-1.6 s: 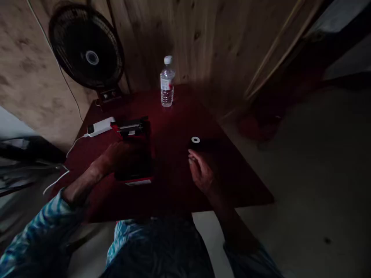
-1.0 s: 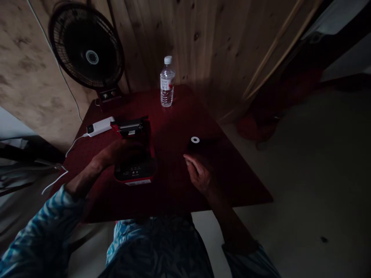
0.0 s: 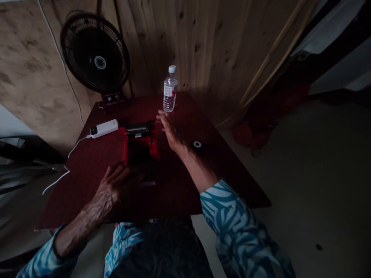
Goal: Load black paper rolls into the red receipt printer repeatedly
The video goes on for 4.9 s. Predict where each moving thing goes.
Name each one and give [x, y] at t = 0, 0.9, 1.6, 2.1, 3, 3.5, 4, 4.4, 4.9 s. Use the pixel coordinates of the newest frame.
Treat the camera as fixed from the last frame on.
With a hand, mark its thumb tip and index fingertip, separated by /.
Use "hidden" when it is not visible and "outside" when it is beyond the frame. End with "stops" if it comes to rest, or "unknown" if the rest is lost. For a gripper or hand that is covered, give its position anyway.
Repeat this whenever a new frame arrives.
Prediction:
black paper roll with white core: hidden hidden hidden hidden hidden [101, 156] [103, 166] stops
black paper roll with white core: [197, 148] [197, 148] [197, 148] [197, 148] [197, 148] [197, 148] [196, 148] [195, 148] [141, 162]
left hand: [138, 186]/[149, 175] [127, 154]/[125, 142] [127, 165]/[127, 143] [126, 166]/[125, 145] [141, 154]/[146, 155] [101, 151]/[101, 143] [108, 164]/[108, 160] [108, 162]/[109, 157] [141, 170]/[138, 158]
right hand: [163, 115]/[154, 114] [159, 153]/[155, 144] [165, 156]/[159, 146] [170, 155]/[162, 146] [166, 152]/[157, 147] [163, 153]/[159, 146] [195, 150]/[191, 140] [189, 150]/[185, 139] [146, 163]/[125, 148]

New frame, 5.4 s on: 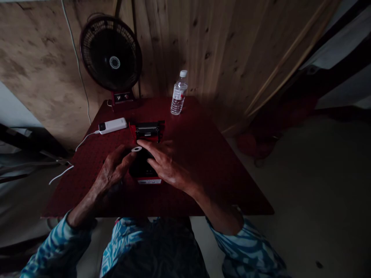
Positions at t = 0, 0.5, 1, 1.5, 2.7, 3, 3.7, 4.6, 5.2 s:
black paper roll with white core: [139, 155] [138, 155] [139, 156] [142, 152] [139, 152] [147, 152] [147, 152] hidden hidden
left hand: [135, 152]/[139, 148] [138, 155]/[140, 146] [136, 156]/[137, 149] [138, 151]/[137, 147] [144, 154]/[146, 145] [156, 152]/[157, 149] [154, 153]/[156, 150] [158, 155]/[161, 149] [151, 156]/[153, 152]
right hand: [147, 158]/[129, 144] [148, 154]/[132, 142] [157, 152]/[143, 144] [178, 141]/[174, 137] [175, 151]/[170, 149] [176, 151]/[170, 148] [174, 152]/[168, 150] stops

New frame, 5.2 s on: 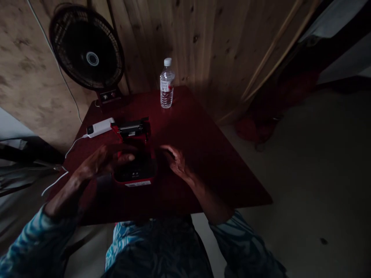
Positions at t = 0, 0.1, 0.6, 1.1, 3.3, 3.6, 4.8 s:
left hand: [136, 159]/[140, 153] [134, 169]/[136, 159] [129, 180]/[139, 179] [128, 187]/[141, 178] [119, 165]/[120, 147] [128, 155]/[136, 152] [135, 150]/[145, 146]
right hand: [164, 153]/[157, 150] [164, 151]/[158, 149] [161, 134]/[158, 129] [151, 143]/[149, 147] [160, 152]/[153, 145] unknown

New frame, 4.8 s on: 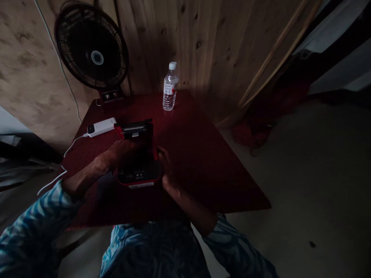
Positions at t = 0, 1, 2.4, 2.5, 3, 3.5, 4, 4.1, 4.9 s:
black paper roll with white core: [100, 168] [100, 168] hidden hidden [137, 157] [139, 157] [138, 156] [137, 155] hidden
left hand: [137, 151]/[147, 147] [101, 157]/[101, 151] [132, 152]/[143, 148] [134, 154]/[143, 151] [135, 166]/[136, 156] [133, 171]/[139, 166] [132, 185]/[143, 178] [134, 187]/[142, 178] [138, 192]/[143, 180]
right hand: [161, 153]/[155, 147] [161, 153]/[155, 147] [160, 152]/[155, 147] [160, 152]/[155, 147] [160, 153]/[155, 147] [160, 153]/[155, 148] [161, 152]/[157, 146] [163, 145]/[157, 140] [156, 150]/[154, 141]

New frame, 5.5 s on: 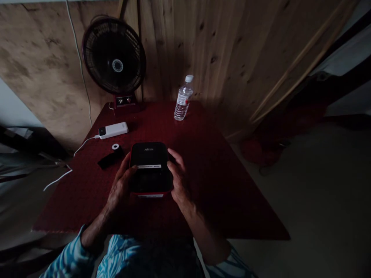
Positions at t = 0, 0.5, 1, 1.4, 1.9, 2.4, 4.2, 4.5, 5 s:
black paper roll with white core: [117, 151] [117, 151] [117, 151] [117, 151] [117, 151] [117, 151] [117, 151] [113, 150] [150, 163]
left hand: [136, 164]/[135, 152] [133, 166]/[135, 154] [135, 175]/[135, 154] [135, 175]/[134, 153] [132, 169]/[131, 152] [150, 161]/[152, 165] [116, 143]/[116, 140] [114, 149]/[115, 147] [147, 167]/[154, 159]
right hand: [168, 160]/[168, 151] [173, 163]/[168, 155] [173, 165]/[168, 159] [174, 165]/[167, 159] [174, 164]/[167, 158] [173, 164]/[167, 160] stops

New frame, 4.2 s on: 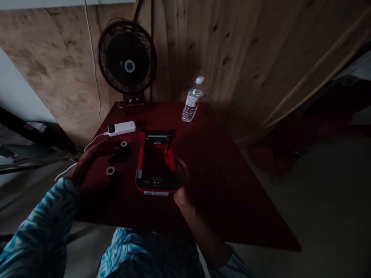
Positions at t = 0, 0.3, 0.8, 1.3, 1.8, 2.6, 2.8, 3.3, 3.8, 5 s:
black paper roll with white core: [125, 149] [122, 146] [159, 161] [159, 162] [160, 163] [156, 163] hidden hidden hidden hidden
left hand: [125, 140]/[125, 137] [123, 145]/[124, 144] [155, 164]/[162, 158] [159, 159]/[163, 163] [153, 175]/[155, 173] [149, 199]/[162, 189] [147, 199]/[163, 191] [139, 175]/[148, 166] [103, 157]/[110, 149] [142, 171]/[143, 157]
right hand: [178, 164]/[174, 159] [178, 164]/[174, 159] [177, 164]/[173, 159] [177, 164]/[173, 158] [177, 164]/[174, 159] [183, 129]/[172, 131] [184, 134]/[169, 142] [175, 157]/[174, 149] [180, 161]/[177, 154] [184, 163]/[177, 159]

